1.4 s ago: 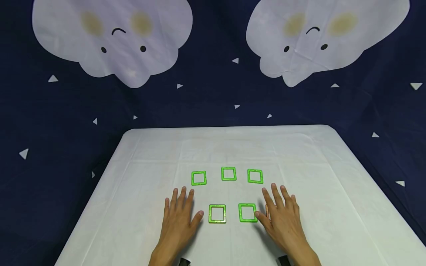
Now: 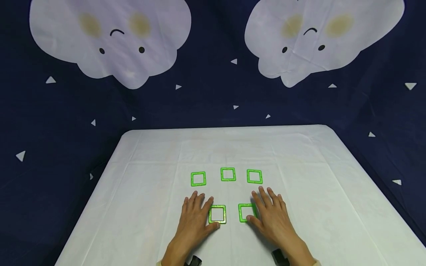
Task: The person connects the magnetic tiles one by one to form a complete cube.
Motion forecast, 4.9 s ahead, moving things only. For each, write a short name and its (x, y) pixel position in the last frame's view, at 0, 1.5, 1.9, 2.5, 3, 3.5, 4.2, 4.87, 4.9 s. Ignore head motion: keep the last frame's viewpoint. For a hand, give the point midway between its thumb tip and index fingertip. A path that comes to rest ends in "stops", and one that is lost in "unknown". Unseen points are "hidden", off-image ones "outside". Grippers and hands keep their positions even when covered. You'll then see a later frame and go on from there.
green square magnetic tile: (217, 214) (217, 214) (217, 214) (217, 214) (218, 214) (221, 215) (227, 217) stops
left hand: (216, 212) (217, 214) (217, 214) (216, 215) (216, 215) (220, 215) (227, 217) stops

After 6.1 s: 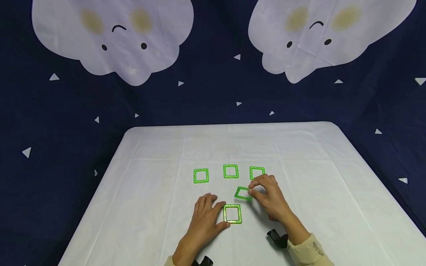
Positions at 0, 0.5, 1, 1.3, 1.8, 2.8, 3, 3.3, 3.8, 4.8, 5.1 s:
green square magnetic tile: (244, 194) (235, 195) (233, 197) (233, 199) stops
left hand: (228, 215) (227, 215) (228, 215) (228, 215) (227, 214) (226, 201) (227, 197) (227, 195) (230, 197) stops
right hand: (250, 192) (241, 192) (238, 195) (237, 195) (237, 197) (239, 198) (239, 198) (240, 198) (239, 198) (247, 184) (254, 175)

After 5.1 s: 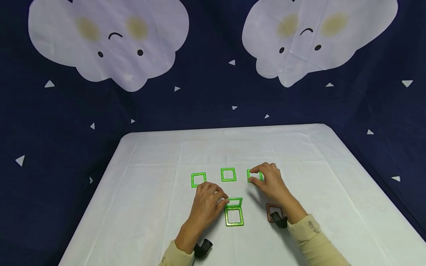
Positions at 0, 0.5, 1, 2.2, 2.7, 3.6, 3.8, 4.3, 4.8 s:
right hand: (251, 177) (256, 169) (257, 167) (259, 171) (260, 171) (264, 168) (264, 168) (261, 170) (258, 183)

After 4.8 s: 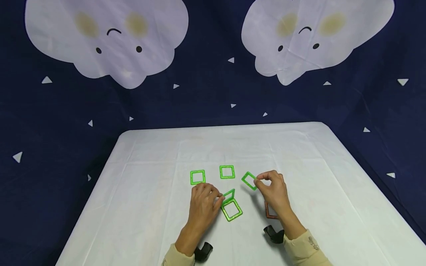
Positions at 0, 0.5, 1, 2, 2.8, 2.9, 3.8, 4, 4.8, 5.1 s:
green square magnetic tile: (250, 180) (247, 190) (242, 198) (240, 201) (239, 201) (239, 201) (238, 197) (238, 197) (233, 195) (233, 195)
right hand: (257, 180) (254, 190) (249, 197) (245, 200) (242, 200) (242, 199) (240, 195) (239, 194) (234, 192) (233, 192)

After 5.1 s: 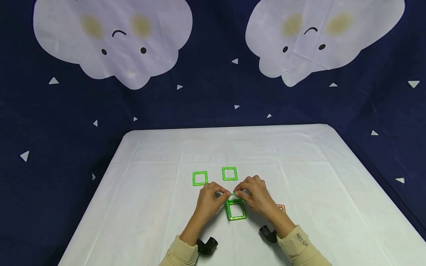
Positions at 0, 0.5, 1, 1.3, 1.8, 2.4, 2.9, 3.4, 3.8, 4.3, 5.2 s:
green square magnetic tile: (230, 174) (230, 174) (230, 174) (230, 174) (230, 174) (229, 174) (231, 173) (232, 172) (233, 173) (235, 173) (245, 181)
right hand: (235, 194) (238, 175) (236, 161) (234, 157) (230, 164) (229, 168) (232, 168) (233, 167) (237, 168) (240, 168) (250, 180)

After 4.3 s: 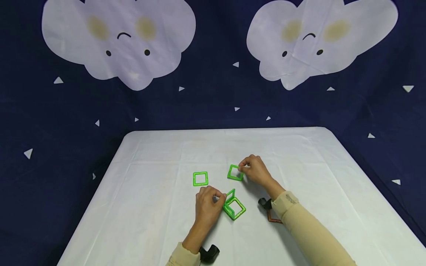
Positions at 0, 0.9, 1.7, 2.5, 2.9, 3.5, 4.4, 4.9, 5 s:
green square magnetic tile: (228, 211) (228, 210) (229, 210) (230, 210) (232, 211) (236, 212) stops
green square magnetic tile: (230, 197) (229, 198) (229, 197) (230, 197) (228, 199) (227, 202) (225, 205) stops
green square magnetic tile: (236, 173) (245, 180) (240, 197) (240, 197) (239, 195) (235, 194) (232, 195) stops
left hand: (225, 198) (224, 198) (225, 198) (225, 196) (225, 194) (227, 189) (227, 193) stops
right hand: (240, 168) (250, 180) (245, 195) (243, 196) (242, 193) (237, 192) (233, 179) (219, 163) (216, 163)

